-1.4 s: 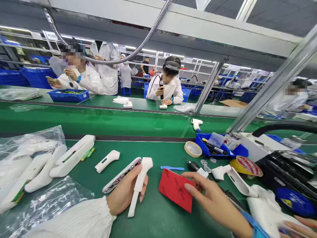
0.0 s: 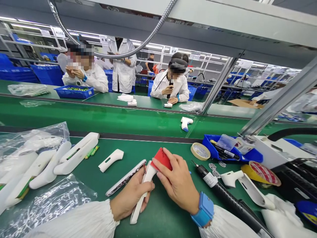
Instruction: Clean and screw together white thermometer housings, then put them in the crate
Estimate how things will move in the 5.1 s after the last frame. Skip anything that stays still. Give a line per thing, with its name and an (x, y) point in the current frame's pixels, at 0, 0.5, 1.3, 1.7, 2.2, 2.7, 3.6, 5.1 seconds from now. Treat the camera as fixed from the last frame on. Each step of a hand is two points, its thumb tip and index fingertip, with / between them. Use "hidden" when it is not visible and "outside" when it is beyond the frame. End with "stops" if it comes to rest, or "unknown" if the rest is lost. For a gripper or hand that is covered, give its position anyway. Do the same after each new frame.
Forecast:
red sandpaper sheet: (163, 162) (163, 162) (166, 160) (172, 163) (162, 162) (164, 158) (161, 158) (161, 159)
left hand: (155, 183)/(155, 169) (154, 182)/(155, 169) (156, 186)/(155, 172) (159, 180)/(155, 167) (157, 180)/(149, 163) (157, 179)/(151, 164) (154, 176)/(152, 162) (154, 176)/(154, 167)
right hand: (162, 172)/(153, 160) (163, 172)/(153, 161) (166, 168)/(157, 157) (167, 168)/(167, 152) (161, 171)/(155, 157) (161, 169)/(156, 155) (159, 169)/(153, 157) (159, 170)/(152, 160)

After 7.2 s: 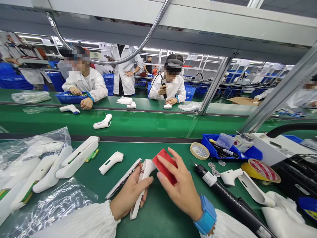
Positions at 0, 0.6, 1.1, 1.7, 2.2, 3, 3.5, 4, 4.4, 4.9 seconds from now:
white thermometer housing with wired cover: (142, 185) (145, 187) (146, 176) (149, 177) (144, 172) (144, 172) (148, 177) (149, 179) (144, 173) (145, 174)
red sandpaper sheet: (166, 166) (161, 162) (160, 163) (161, 161) (159, 164) (159, 163) (160, 162) (163, 161) (160, 165) (161, 164)
left hand: (153, 176)/(152, 167) (158, 181)/(154, 169) (156, 175)/(155, 168) (156, 175)/(160, 162) (154, 173)/(157, 158) (154, 175)/(155, 160) (155, 177)/(158, 162) stops

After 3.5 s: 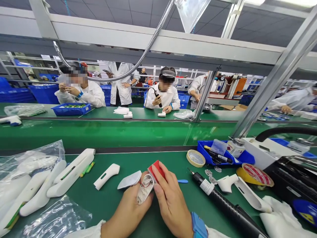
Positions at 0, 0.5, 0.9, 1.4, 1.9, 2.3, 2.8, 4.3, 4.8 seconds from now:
white thermometer housing with wired cover: (145, 189) (146, 190) (141, 184) (142, 185) (142, 192) (141, 199) (142, 199) (140, 197) (139, 197)
red sandpaper sheet: (157, 172) (159, 171) (156, 175) (158, 174) (162, 168) (168, 167) (167, 171) (158, 174) (157, 172)
right hand: (157, 186)/(152, 167) (157, 185)/(153, 167) (156, 186)/(152, 167) (157, 186)/(152, 167) (162, 175)/(158, 162) (167, 168)/(165, 157) (164, 177)/(161, 161) (156, 184)/(151, 170) (154, 183)/(148, 169)

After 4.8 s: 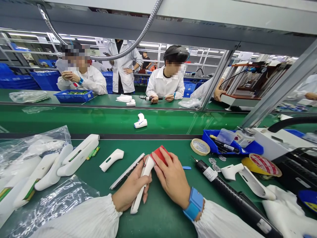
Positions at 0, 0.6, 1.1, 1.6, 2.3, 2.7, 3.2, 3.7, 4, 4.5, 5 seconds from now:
left hand: (152, 176)/(149, 155) (152, 177)/(150, 155) (151, 181)/(151, 156) (152, 182)/(150, 155) (152, 183)/(150, 157) (151, 183)/(151, 157) (151, 183)/(150, 157) (152, 180)/(148, 155) (152, 178)/(147, 155) (154, 179)/(149, 155) (154, 181)/(155, 160)
right hand: (157, 168)/(151, 155) (158, 168)/(151, 156) (157, 170)/(152, 157) (157, 170)/(152, 156) (157, 170)/(153, 156) (156, 173)/(152, 157) (156, 171)/(152, 156) (161, 168)/(154, 155) (159, 169)/(153, 156) (160, 167)/(154, 155) (164, 166)/(156, 156)

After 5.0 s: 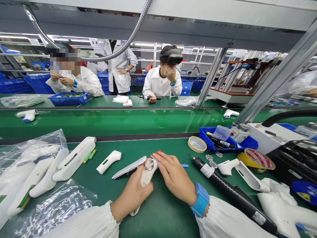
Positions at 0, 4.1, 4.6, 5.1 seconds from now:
white thermometer housing with wired cover: (145, 180) hidden (137, 167) (133, 177)
red sandpaper sheet: (158, 157) (158, 177) stops
small white wiping cloth: hidden (246, 124) (210, 131) (150, 143)
right hand: (160, 165)/(152, 156) (246, 115)/(247, 112) unknown

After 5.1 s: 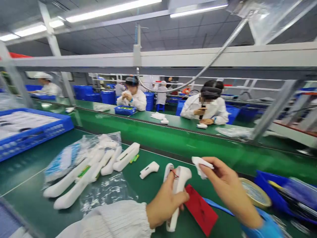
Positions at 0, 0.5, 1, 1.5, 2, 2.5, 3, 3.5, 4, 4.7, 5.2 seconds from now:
white thermometer housing with wired cover: (178, 192) (180, 193) (182, 194) (182, 191) (178, 196) (179, 194) (182, 194) (181, 193) (181, 199) (182, 189) hidden
small white wiping cloth: (202, 166) (193, 171) (195, 176) (198, 178) (186, 180) (192, 177) (197, 167) (204, 174) (187, 182) (193, 180) (194, 183)
left hand: (191, 197)/(186, 173) (193, 195)/(181, 171) (191, 198)/(182, 172) (188, 198)/(185, 173) (190, 198)/(186, 187) (191, 202)/(186, 183) (195, 203)/(189, 188) (197, 199)/(187, 177) (197, 200)/(197, 196) (178, 190)/(185, 169) unknown
right hand: (203, 165)/(201, 164) (192, 174)/(190, 175) (195, 173)/(195, 178) (195, 174)/(196, 178) (192, 183)/(187, 181) (193, 179)/(189, 178) (200, 168)/(196, 167) (201, 168)/(203, 173) (189, 179)/(184, 175) (188, 177)/(187, 185) (189, 174)/(188, 179)

